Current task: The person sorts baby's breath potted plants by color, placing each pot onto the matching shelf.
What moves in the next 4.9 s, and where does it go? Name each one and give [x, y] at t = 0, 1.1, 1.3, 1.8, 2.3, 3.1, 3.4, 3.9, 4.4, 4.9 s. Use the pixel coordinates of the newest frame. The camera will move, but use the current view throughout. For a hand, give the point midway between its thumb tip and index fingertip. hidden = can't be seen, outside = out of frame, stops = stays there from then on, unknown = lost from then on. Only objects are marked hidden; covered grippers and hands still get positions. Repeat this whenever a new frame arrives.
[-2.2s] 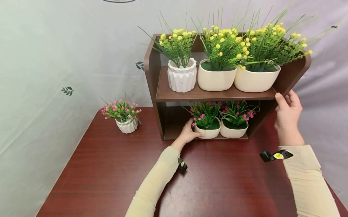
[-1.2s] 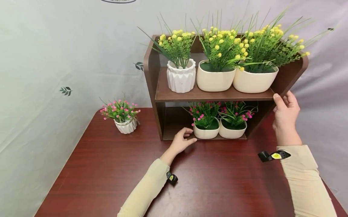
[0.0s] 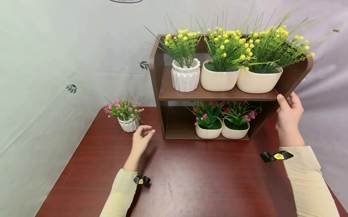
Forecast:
pink baby's breath in a white ribbed pot: [127, 117] [127, 118] [127, 118] [127, 117] [129, 119] [133, 123] [134, 124] [138, 128] [141, 134] [143, 138]
left hand: [149, 130] [115, 119] [117, 117] [119, 115] [122, 118] [124, 124] [127, 124] [132, 129] [136, 138] [137, 140]

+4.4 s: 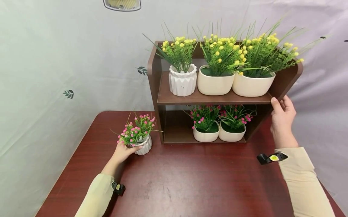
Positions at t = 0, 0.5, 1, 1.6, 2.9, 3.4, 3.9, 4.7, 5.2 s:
pink baby's breath in a white ribbed pot: [139, 137] [141, 142] [144, 147] [154, 153] [177, 141] [179, 137] [180, 134] [180, 133] [180, 130]
left hand: [134, 142] [135, 144] [140, 150] [148, 155] [170, 145] [174, 141] [176, 137] [172, 137] [173, 134]

